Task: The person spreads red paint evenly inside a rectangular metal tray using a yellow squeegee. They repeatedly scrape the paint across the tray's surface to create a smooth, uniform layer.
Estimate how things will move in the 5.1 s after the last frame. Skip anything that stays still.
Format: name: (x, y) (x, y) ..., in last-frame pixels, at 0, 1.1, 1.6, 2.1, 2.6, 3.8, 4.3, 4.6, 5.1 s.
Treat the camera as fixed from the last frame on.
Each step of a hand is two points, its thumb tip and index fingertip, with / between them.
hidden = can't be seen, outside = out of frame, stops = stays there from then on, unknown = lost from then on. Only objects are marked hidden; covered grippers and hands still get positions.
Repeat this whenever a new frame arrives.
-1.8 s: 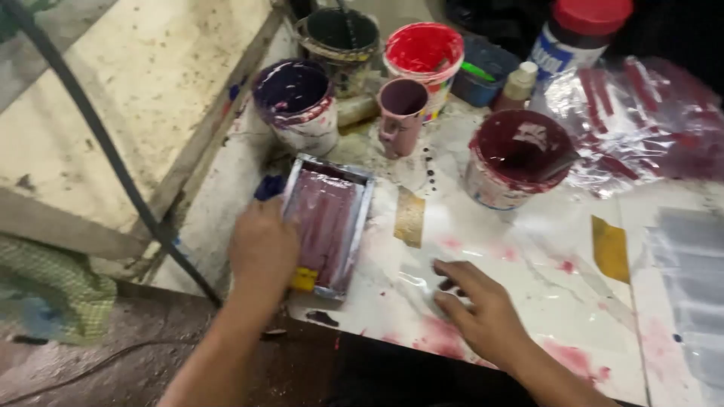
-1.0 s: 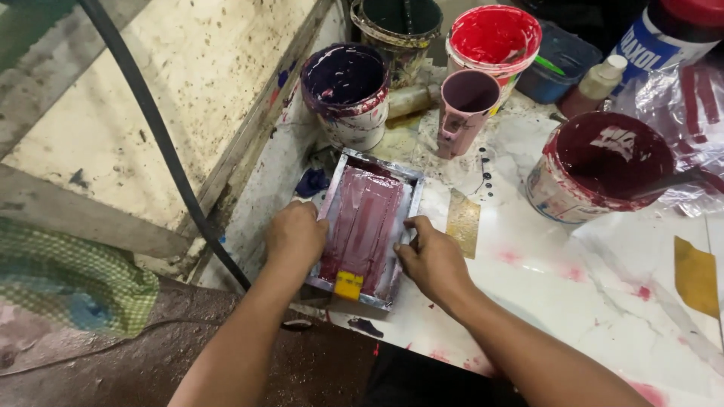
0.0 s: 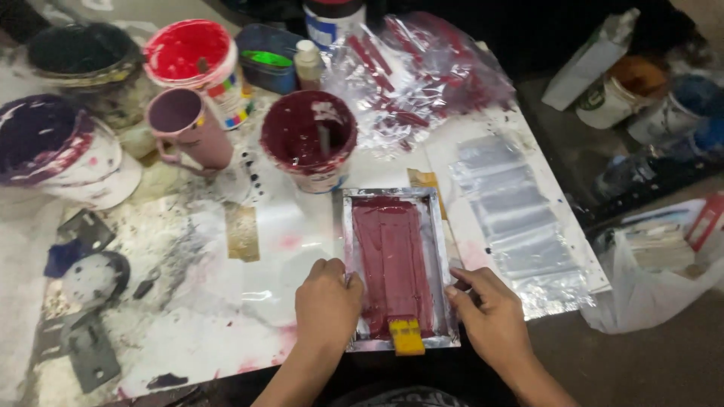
right hand: (453, 288)/(451, 271) (469, 318)/(466, 295) (470, 321)/(467, 299) (469, 326)/(466, 301) (470, 325)/(466, 301) (465, 328)/(465, 299) stops

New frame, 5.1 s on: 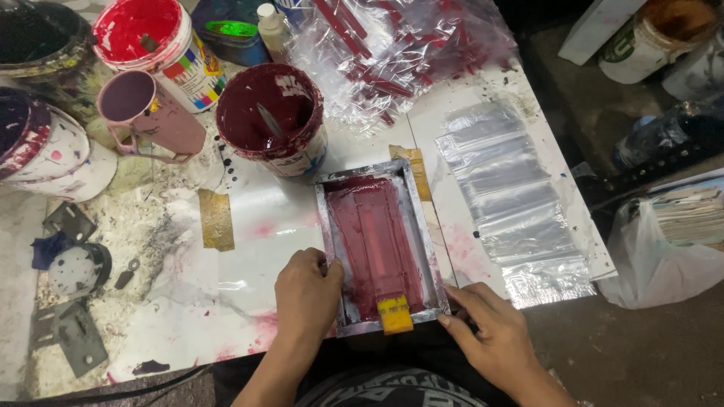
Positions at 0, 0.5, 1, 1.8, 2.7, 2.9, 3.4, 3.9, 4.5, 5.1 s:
rectangular metal tray (screen frame) with red paint: (380, 248) (380, 248) (378, 247) (379, 247) (370, 247) (372, 247) (369, 248) (371, 248) (350, 252) (364, 251)
left hand: (334, 261)/(326, 261) (336, 263)/(327, 264) (335, 261)/(328, 265) (335, 260)/(328, 266) (293, 303)/(293, 288) (318, 311)/(309, 280) (345, 307)/(329, 315) (340, 311)/(331, 314) (399, 393)/(362, 402) (346, 301)/(321, 246)
right hand: (443, 317)/(446, 286) (442, 313)/(443, 281) (443, 312)/(442, 280) (440, 311)/(441, 283) (439, 304)/(439, 284) (440, 303)/(441, 284) (439, 304)/(440, 284) (442, 306)/(443, 284) (411, 338)/(389, 312) (384, 344)/(377, 312)

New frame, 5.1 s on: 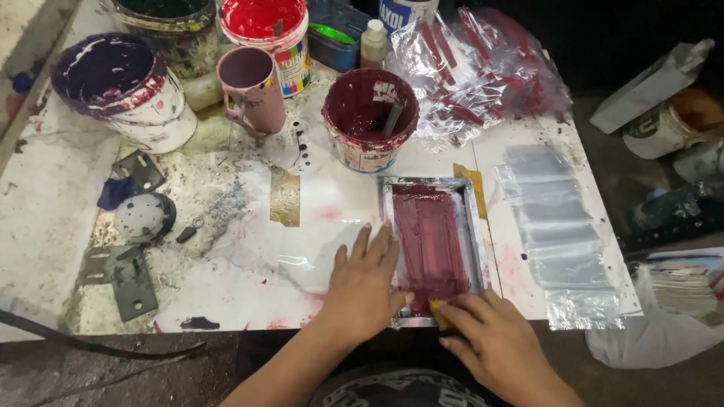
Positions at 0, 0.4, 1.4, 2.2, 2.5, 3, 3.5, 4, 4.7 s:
yellow squeegee: (441, 312) (441, 304) (423, 217) (432, 275) (441, 291) (440, 196) (441, 203) (436, 207) (429, 269)
left hand: (410, 292)/(394, 238) (420, 328)/(396, 247) stops
right hand: (444, 337)/(441, 307) (445, 304)/(437, 301) (426, 232)/(422, 216) (442, 281)/(432, 267) (442, 292)/(444, 297) (439, 199)/(445, 198) (437, 204)/(441, 193) (434, 210)/(438, 204) (436, 272)/(432, 261)

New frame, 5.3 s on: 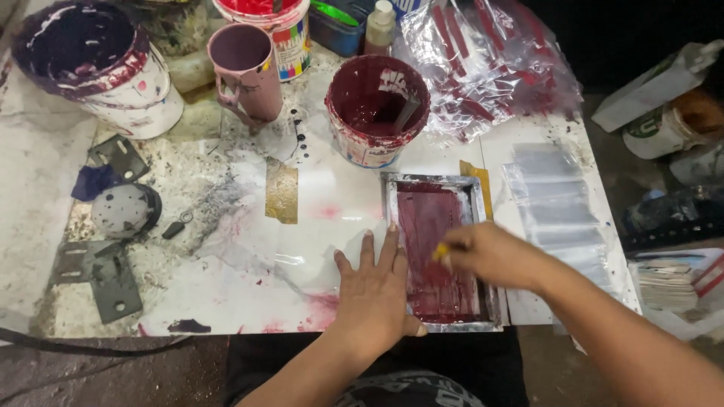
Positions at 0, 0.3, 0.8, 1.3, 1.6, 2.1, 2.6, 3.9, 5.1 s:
yellow squeegee: (440, 256) (449, 193) (435, 200) (424, 190) (432, 265) (450, 254) (446, 196) (439, 292) (441, 196)
right hand: (444, 259)/(443, 267) (446, 199)/(449, 180) (434, 203)/(430, 192) (435, 189)/(438, 188) (442, 277)/(436, 261) (452, 258)/(449, 264) (455, 195)/(456, 192) (464, 298)/(448, 289) (444, 197)/(448, 196)

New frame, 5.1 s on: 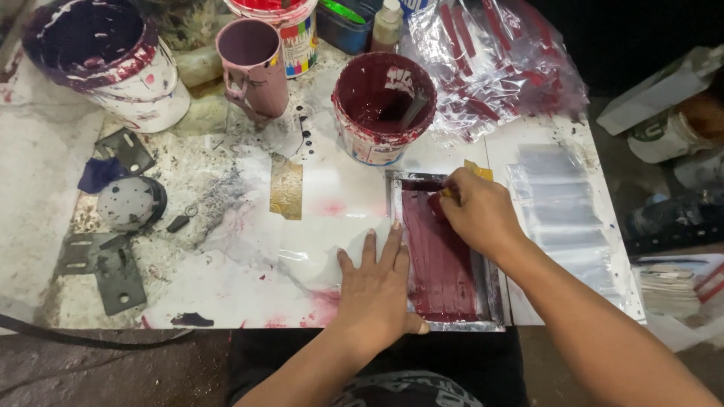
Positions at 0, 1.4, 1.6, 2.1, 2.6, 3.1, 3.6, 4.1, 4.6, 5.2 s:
rectangular metal tray (screen frame) with red paint: (445, 250) (441, 249) (442, 251) (444, 253) (445, 256) (448, 254) (448, 253) (449, 251) (400, 262) (378, 259)
yellow squeegee: (446, 196) (442, 308) (441, 310) (381, 330) stops
left hand: (428, 332)/(403, 247) (424, 329)/(401, 246) (422, 328)/(402, 246) (421, 281)/(401, 246) (416, 259)/(404, 238) (407, 251)/(394, 257) (395, 252)/(390, 257) (396, 251)/(390, 255) (350, 263)/(336, 260) (330, 259)/(318, 258)
right hand: (449, 197)/(453, 196) (449, 325)/(443, 318) (447, 333)/(445, 324) (511, 252)/(509, 260) (499, 247)/(512, 263) (496, 249)/(511, 263) (503, 251)/(511, 264) (502, 251)/(513, 264) (500, 251)/(512, 261) (463, 368)/(453, 365)

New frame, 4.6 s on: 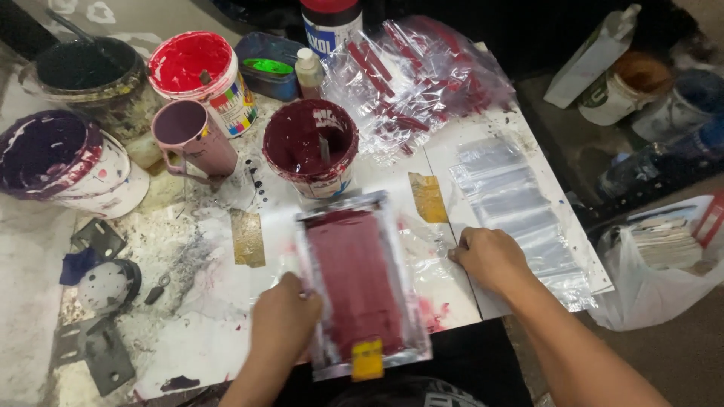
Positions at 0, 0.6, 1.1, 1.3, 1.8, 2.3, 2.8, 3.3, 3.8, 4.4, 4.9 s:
rectangular metal tray (screen frame) with red paint: (359, 285) (340, 286) (345, 284) (341, 287) (345, 282) stops
left hand: (309, 297)/(298, 297) (293, 297)/(283, 298) (295, 296)/(288, 297) (293, 300)/(287, 297) (295, 294)/(290, 295) (302, 294)/(293, 297) stops
right hand: (452, 252)/(467, 259) (448, 372)/(439, 371) (458, 368)/(441, 342) (458, 374)/(443, 361) (428, 354)/(422, 324) (422, 356)/(416, 331) stops

